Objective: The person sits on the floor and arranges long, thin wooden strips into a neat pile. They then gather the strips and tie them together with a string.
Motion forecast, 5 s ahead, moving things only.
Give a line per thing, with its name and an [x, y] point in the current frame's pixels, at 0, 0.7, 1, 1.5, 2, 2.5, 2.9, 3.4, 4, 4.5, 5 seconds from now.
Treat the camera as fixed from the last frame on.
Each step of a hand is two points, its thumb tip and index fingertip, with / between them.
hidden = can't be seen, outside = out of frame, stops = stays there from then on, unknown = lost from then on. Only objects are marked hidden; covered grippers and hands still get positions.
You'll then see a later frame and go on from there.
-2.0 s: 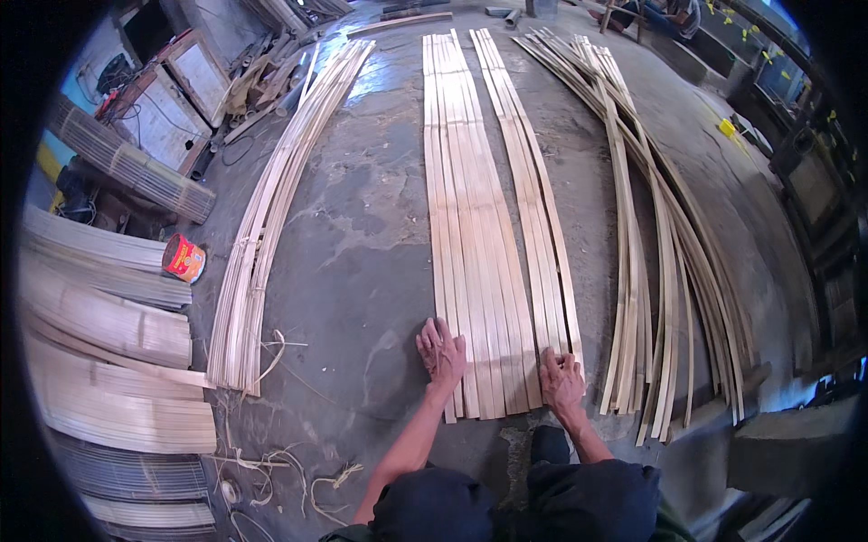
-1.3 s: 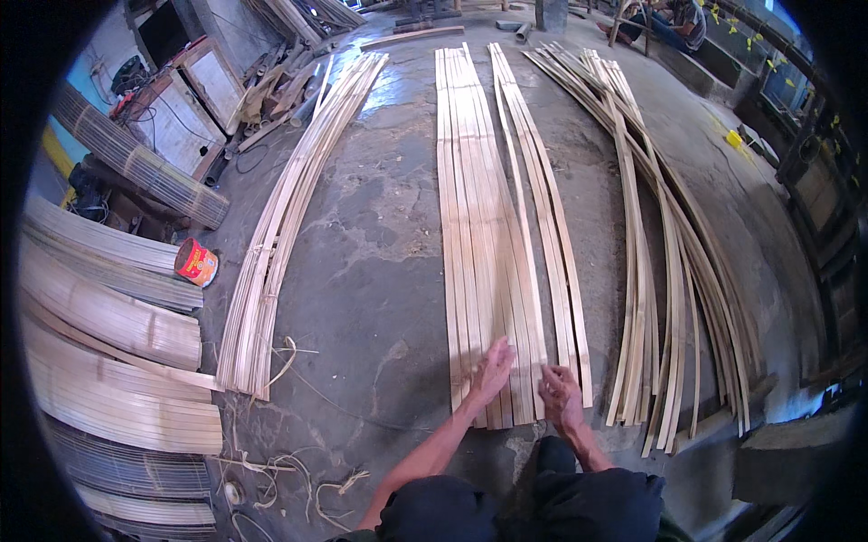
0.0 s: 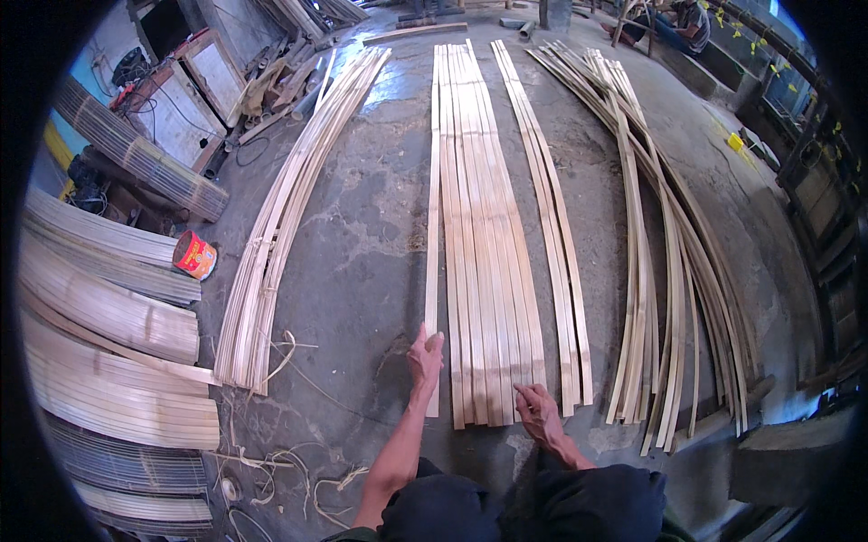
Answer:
long pale bamboo strip: [434, 206] [481, 199] [506, 205] [531, 212] [545, 216] [539, 210] [539, 210] [539, 210] [539, 210] [539, 210] hidden
long pale bamboo strip: [559, 201] [559, 201] [559, 201] [559, 201] [559, 201] [569, 210] [560, 206] [565, 210] [574, 215] [577, 212] [544, 208]
left hand: [438, 334]/[421, 322] [493, 335]/[483, 320] [526, 350]/[520, 332] [532, 389]/[536, 363] stops
right hand: [519, 399]/[517, 387] [509, 391]/[511, 371] [536, 382]/[546, 362] [551, 378]/[559, 362] [560, 381]/[567, 364] [578, 373]/[594, 356] [584, 370]/[587, 361] [582, 369]/[588, 357] [575, 374]/[585, 355] [581, 366]/[593, 349] [544, 374]/[554, 359]

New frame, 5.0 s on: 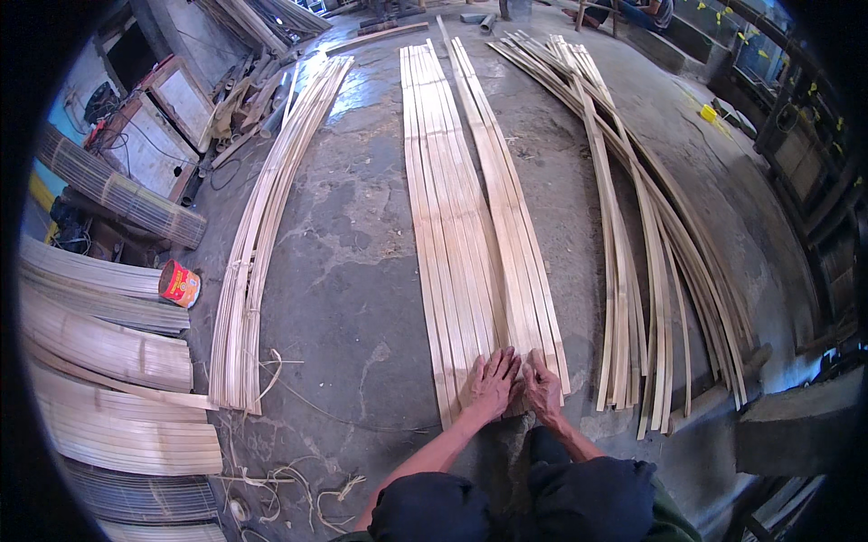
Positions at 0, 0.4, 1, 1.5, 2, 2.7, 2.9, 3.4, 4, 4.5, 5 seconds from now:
long pale bamboo strip: [500, 203] [491, 201] [412, 211] [406, 216] [495, 205] [538, 216] [545, 228] [544, 227] [547, 204] [548, 190] [548, 190]
narrow bunch of bamboo strips: [518, 206] [518, 206] [518, 206] [518, 206] [518, 206] [518, 206] [518, 206] [549, 216] [534, 179] [554, 226] [554, 226]
left hand: [517, 384]/[516, 359] [511, 368]/[506, 348] [432, 328]/[416, 317] [421, 341]/[408, 330] [510, 340]/[496, 315] [438, 359]/[426, 343] [465, 354]/[459, 335] [520, 323]/[516, 292] [550, 298]/[538, 270] [433, 343]/[418, 337] [435, 335]/[423, 333]
right hand: [527, 367]/[537, 351] [525, 374]/[533, 355] [488, 396]/[484, 385] [489, 404]/[484, 394] [520, 376]/[521, 357] [566, 354]/[571, 337] [564, 355]/[569, 338] [543, 366]/[556, 341] [555, 354]/[559, 332] [535, 370]/[542, 348] [509, 394]/[509, 373]

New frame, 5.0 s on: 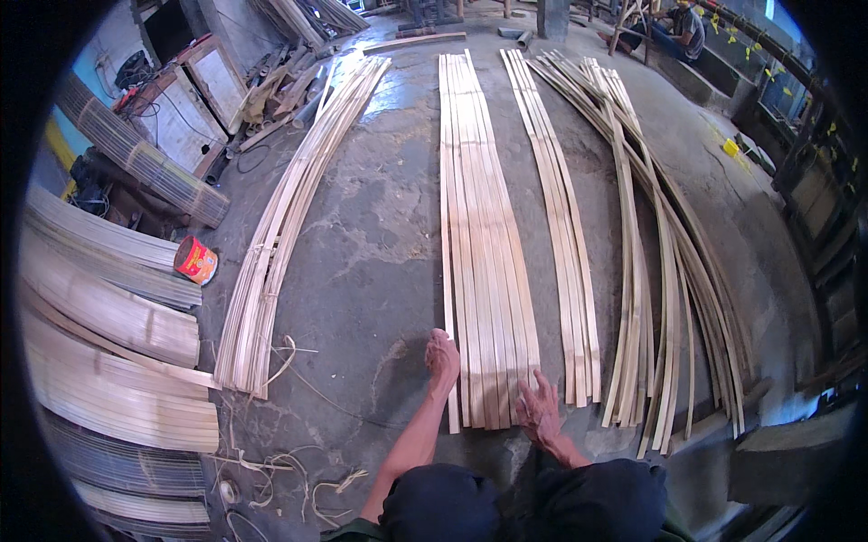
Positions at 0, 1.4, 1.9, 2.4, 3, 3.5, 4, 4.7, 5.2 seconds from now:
left hand: [451, 338]/[438, 335] [466, 352]/[449, 335] [467, 351]/[451, 334] [465, 353]/[452, 336] [466, 351]/[451, 333] [465, 352]/[450, 333] [466, 352]/[451, 333] [466, 353]/[451, 333] [512, 371]/[503, 343]
right hand: [518, 402]/[521, 382] [542, 379]/[548, 357] [541, 381]/[546, 361] [539, 381]/[546, 361] [539, 379]/[545, 359] [537, 380]/[544, 360] [538, 380]/[544, 360] [563, 370]/[574, 349] [564, 374]/[576, 356]

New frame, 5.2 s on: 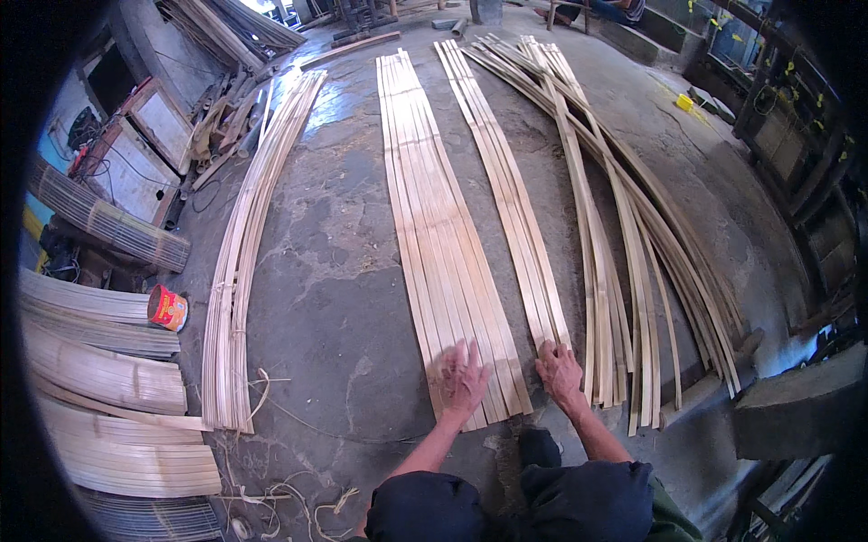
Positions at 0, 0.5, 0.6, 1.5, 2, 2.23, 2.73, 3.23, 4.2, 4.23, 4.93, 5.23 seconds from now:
long pale bamboo strip: [529, 207] [522, 209] [524, 205] [522, 193] [475, 199] [408, 217] [388, 224] [406, 219] [429, 220] [426, 221] [454, 216] [467, 211]
left hand: [483, 368]/[469, 342] [467, 369]/[450, 345] [457, 367]/[437, 345] [434, 360]/[420, 346] [455, 332]/[439, 319] [442, 321]/[430, 312] [408, 347]/[392, 338] [435, 335]/[420, 326] [466, 339]/[450, 329] [467, 339]/[451, 329] [483, 332]/[471, 316] [497, 334]/[489, 318]
right hand: [539, 362]/[548, 343] [559, 354]/[563, 335] [560, 354]/[565, 335] [562, 345]/[573, 325] [506, 369]/[512, 347] [451, 383]/[452, 361] [450, 417]/[442, 407] [457, 415]/[450, 402] [477, 417]/[485, 387] [478, 418]/[486, 387] [488, 413]/[500, 380] [505, 402]/[513, 373]

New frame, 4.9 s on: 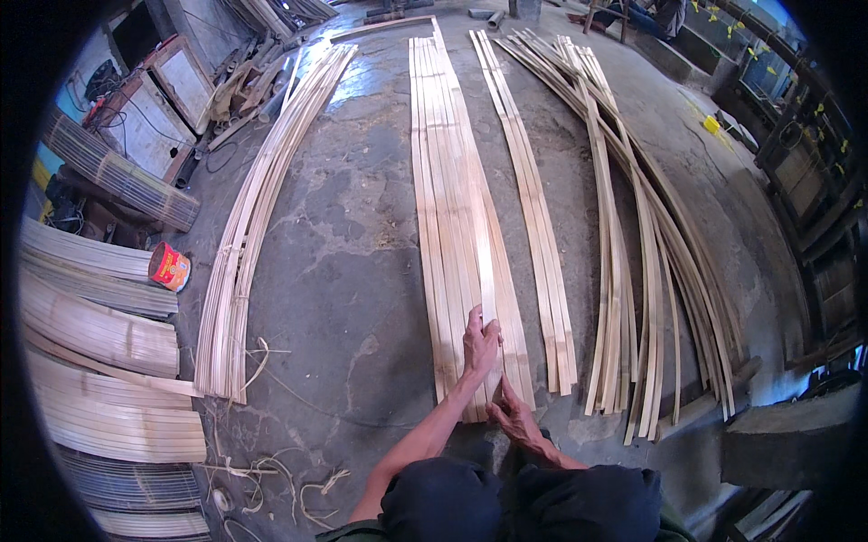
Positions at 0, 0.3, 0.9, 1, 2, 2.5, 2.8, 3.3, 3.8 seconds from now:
long pale bamboo strip: [480, 203] [492, 201] [536, 205] [543, 202] [550, 206] [555, 203] stops
long pale bamboo strip: hidden hidden hidden hidden hidden [545, 204] [552, 199] [497, 203] [496, 198]
left hand: [494, 324]/[483, 307] [506, 328]/[500, 311] [548, 323]/[544, 306] [552, 331]/[546, 310] [514, 381]/[516, 375] [515, 377]/[515, 360] [522, 381]/[520, 351] [518, 384]/[517, 352] [512, 378]/[510, 351]
right hand: [489, 407]/[504, 375] [507, 397]/[518, 369] [554, 369]/[564, 350] [561, 367]/[568, 348] [560, 366]/[565, 352] [567, 359]/[577, 353] [580, 350]/[586, 339] [532, 373]/[535, 359] [526, 365]/[528, 354]

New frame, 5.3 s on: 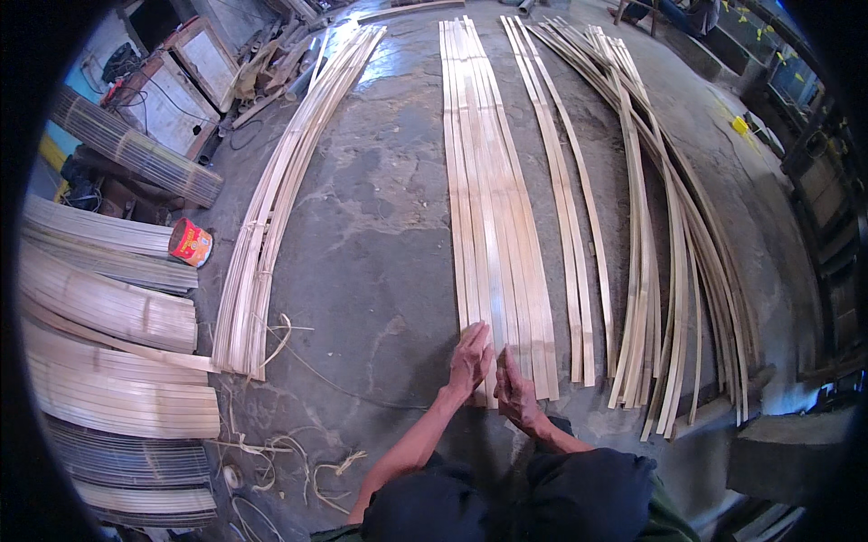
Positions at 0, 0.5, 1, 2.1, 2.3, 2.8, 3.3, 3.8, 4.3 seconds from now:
long pale bamboo strip: [488, 201] [449, 199] [449, 200] [497, 196] [499, 197] [513, 195] [535, 193] [554, 195] [552, 200]
left hand: [492, 346]/[487, 326] [458, 333]/[445, 317] [458, 324]/[445, 308] [511, 324]/[494, 303] [515, 321]/[497, 297] [527, 329]/[510, 300] [546, 319]/[540, 300] [546, 350]/[543, 326] [550, 385]/[552, 349]
right hand: [503, 373]/[510, 345] [453, 377]/[461, 351] [456, 377]/[458, 350] [507, 369]/[515, 344] [510, 369]/[517, 343] [525, 368]/[530, 346] [539, 363]/[554, 338] [566, 357]/[574, 341] [565, 362]/[574, 343]

